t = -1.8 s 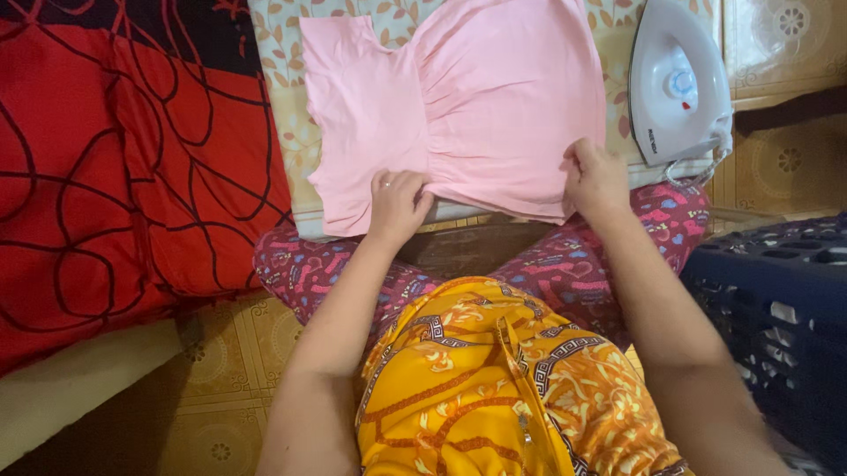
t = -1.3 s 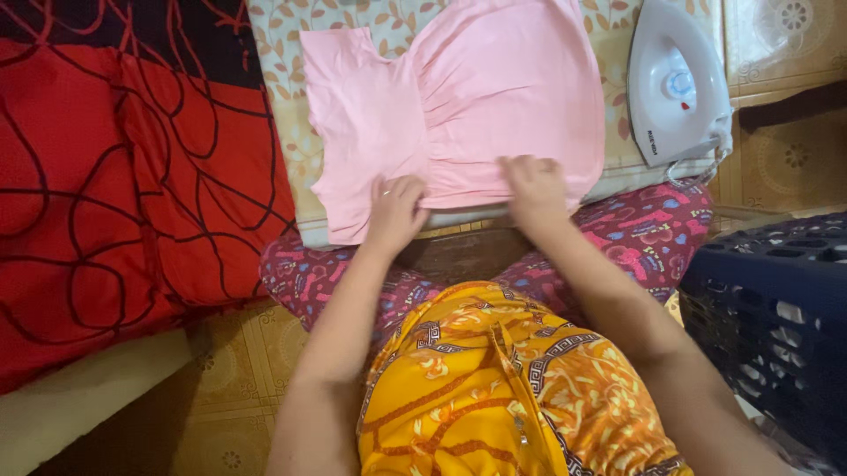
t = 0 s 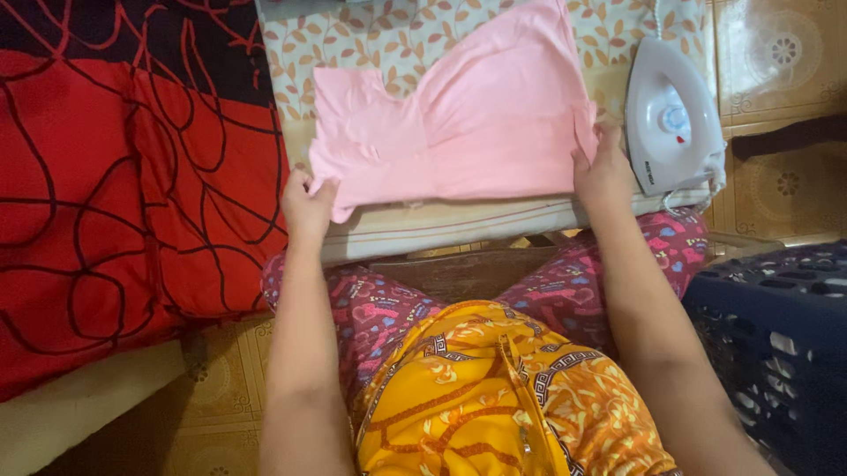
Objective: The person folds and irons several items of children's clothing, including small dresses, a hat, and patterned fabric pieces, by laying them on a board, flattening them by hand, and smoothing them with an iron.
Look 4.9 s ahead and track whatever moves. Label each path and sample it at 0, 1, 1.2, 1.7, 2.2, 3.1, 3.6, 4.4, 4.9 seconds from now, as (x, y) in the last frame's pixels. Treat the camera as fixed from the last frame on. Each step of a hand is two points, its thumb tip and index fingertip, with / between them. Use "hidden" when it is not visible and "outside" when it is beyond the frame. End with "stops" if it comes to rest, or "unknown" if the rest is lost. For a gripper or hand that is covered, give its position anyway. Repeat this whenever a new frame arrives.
pink child's dress: (457, 132) (461, 153) (464, 164) (465, 171) (464, 179) (386, 181) (387, 180) (396, 172) (477, 168)
left hand: (332, 179)/(314, 188) (330, 143)/(333, 136) (322, 180)/(322, 176) (447, 200)/(433, 160) (453, 222)/(436, 179) (457, 229)/(446, 203) (456, 230)/(443, 202) (456, 227)/(438, 192) (454, 222)/(443, 177)
right hand: (574, 153)/(600, 126) (564, 84)/(565, 66) (590, 117)/(587, 110) (495, 168)/(485, 146) (557, 167)/(584, 135) (417, 169)/(411, 141) (431, 167)/(446, 125) (419, 194)/(406, 171) (601, 180)/(597, 164)

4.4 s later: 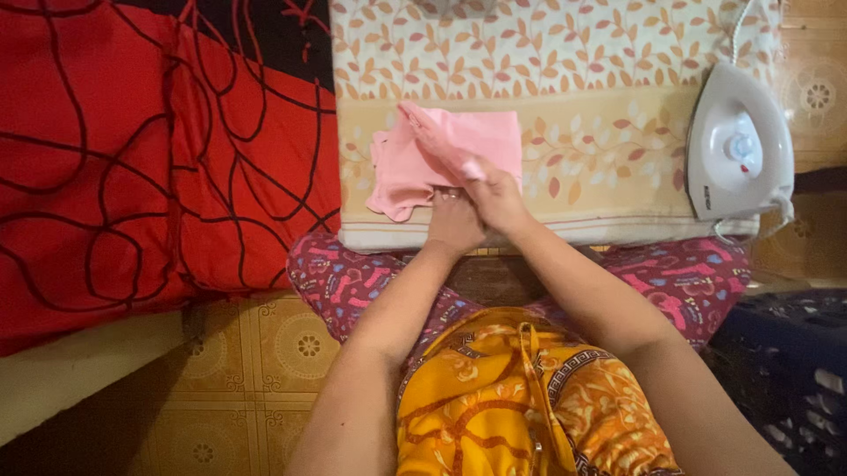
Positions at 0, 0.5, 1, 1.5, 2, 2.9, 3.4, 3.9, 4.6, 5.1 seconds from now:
pink child's dress: (443, 156) (530, 161) (528, 160) (536, 159) (526, 164) (486, 165) (546, 145) (474, 152) (484, 114) outside
left hand: (495, 220)/(480, 181) (496, 214)/(491, 167) (496, 211)/(495, 169) (500, 209)/(493, 167) (496, 212)/(491, 170) (497, 213)/(491, 171) (501, 231)/(506, 214) (498, 232)/(495, 225) (464, 164)/(447, 143) (487, 164)/(465, 125)
right hand: (468, 181)/(457, 156) (652, 188)/(647, 172) (620, 127)/(626, 99) (670, 185)/(673, 184) (622, 159)/(651, 107) (572, 174)/(584, 141) (612, 165)/(618, 128) (537, 144)/(534, 123) (516, 136)/(523, 108) outside

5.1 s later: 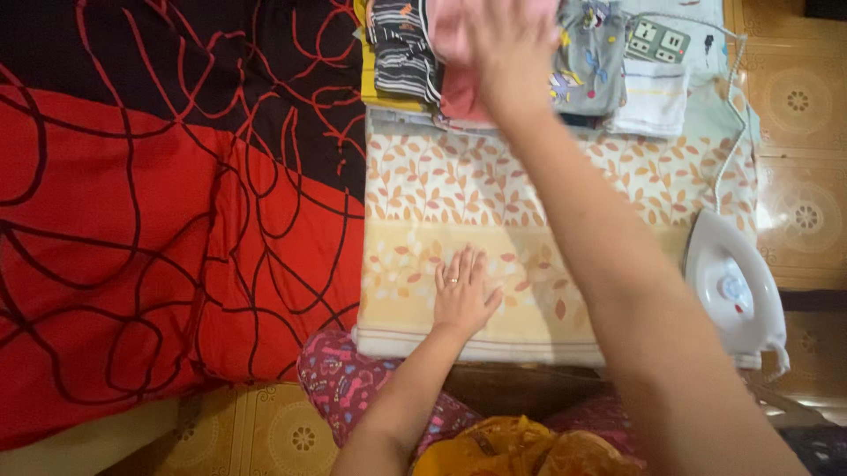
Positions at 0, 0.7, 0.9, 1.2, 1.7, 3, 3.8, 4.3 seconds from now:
pink child's dress: (463, 29) (490, 19) (519, 186) stops
blue panda-print dress: hidden hidden hidden hidden outside hidden (627, 410) (515, 331)
left hand: (499, 290)/(480, 251) (502, 284)/(483, 245) (498, 280)/(481, 244) (488, 268)/(477, 233) outside unknown
right hand: (485, 50)/(476, 11) (446, 77)/(458, 31) (505, 143)/(533, 80) (673, 354)/(731, 318) outside outside (730, 456)/(743, 457) (592, 361)/(607, 344)

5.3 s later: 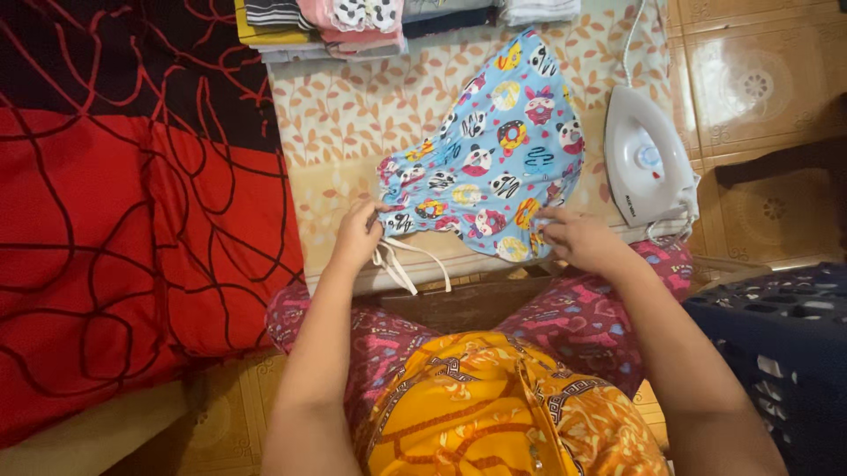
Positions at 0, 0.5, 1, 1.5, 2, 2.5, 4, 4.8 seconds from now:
blue panda-print dress: (492, 165) (508, 100) (495, 136) (485, 150) (485, 148) (495, 150) (496, 143) (497, 137)
white electric iron: (647, 156) (647, 156) (647, 156) (647, 156) (647, 156) (647, 156) (516, 204) (519, 165)
left hand: (376, 223)/(382, 208) (361, 115)/(373, 97) (341, 176)/(349, 160) (382, 188)/(361, 173) (400, 174)/(382, 173) (417, 185)/(386, 163) (427, 170)/(428, 145) (430, 185)/(425, 148)
right hand: (552, 248)/(548, 239) (632, 78)/(658, 48) (591, 205)/(589, 190) (550, 223)/(550, 212) (561, 201)/(564, 168) (560, 166)/(589, 128) (498, 219)/(499, 191) (501, 177)/(507, 155)

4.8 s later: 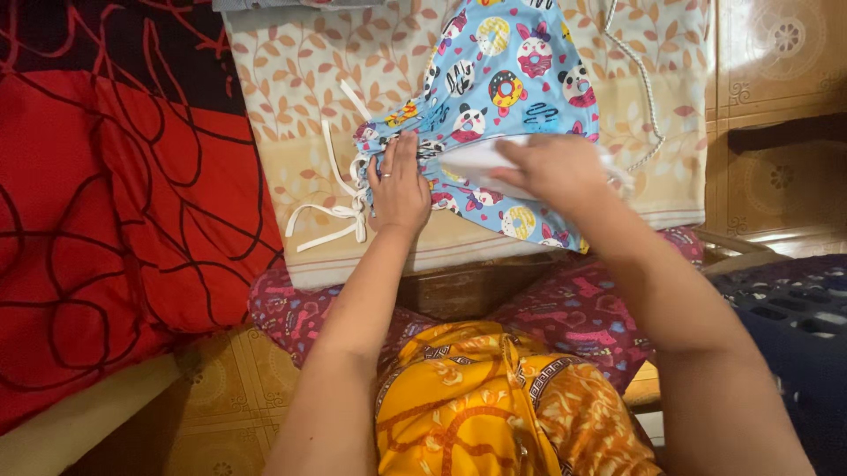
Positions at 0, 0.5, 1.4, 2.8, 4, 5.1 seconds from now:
blue panda-print dress: (492, 122) (489, 116) (476, 132) (490, 109) (495, 130) (562, 188)
white electric iron: (516, 164) (521, 148) (492, 71) (544, 172) (683, 103) (683, 103)
left hand: (416, 176)/(410, 135) (419, 176)/(411, 134) (419, 177)/(411, 135) (419, 172)/(415, 136) (441, 191)/(435, 167) (333, 207)/(349, 183)
right hand: (495, 178)/(502, 150) (504, 165)/(513, 133) (478, 70)/(495, 46) (513, 187)/(524, 163) (501, 251)/(501, 217) (790, 163)/(839, 163)

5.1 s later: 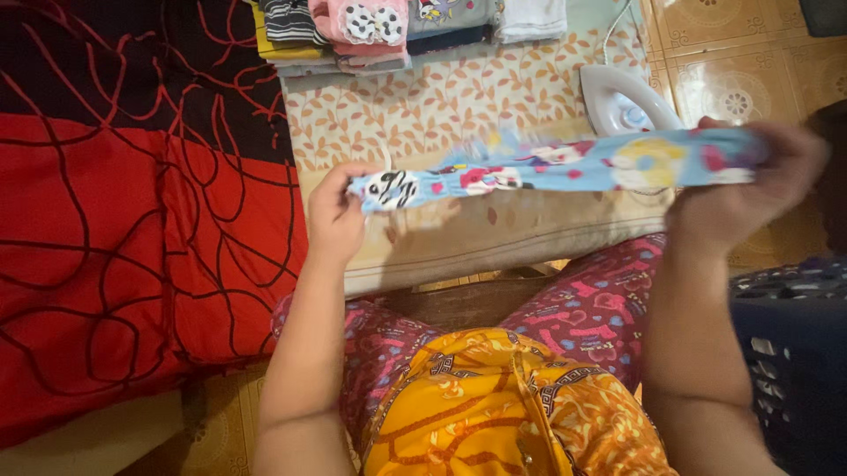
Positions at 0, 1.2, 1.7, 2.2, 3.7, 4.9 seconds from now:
blue panda-print dress: (543, 165) (466, 173) (463, 169) (459, 163) (454, 164) (462, 155)
white electric iron: (629, 106) (618, 140) (514, 246) (530, 218) (489, 120) (529, 110)
left hand: (362, 196)/(376, 174) (361, 191)/(344, 172) (354, 194)/(341, 173) (405, 190)/(398, 171) (407, 189)/(395, 161) (408, 185)/(397, 156)
right hand: (709, 136)/(741, 129) (628, 127)/(630, 89) (511, 255)/(492, 234) (538, 227)/(512, 209) (488, 111)/(482, 92) (524, 92)/(532, 76)

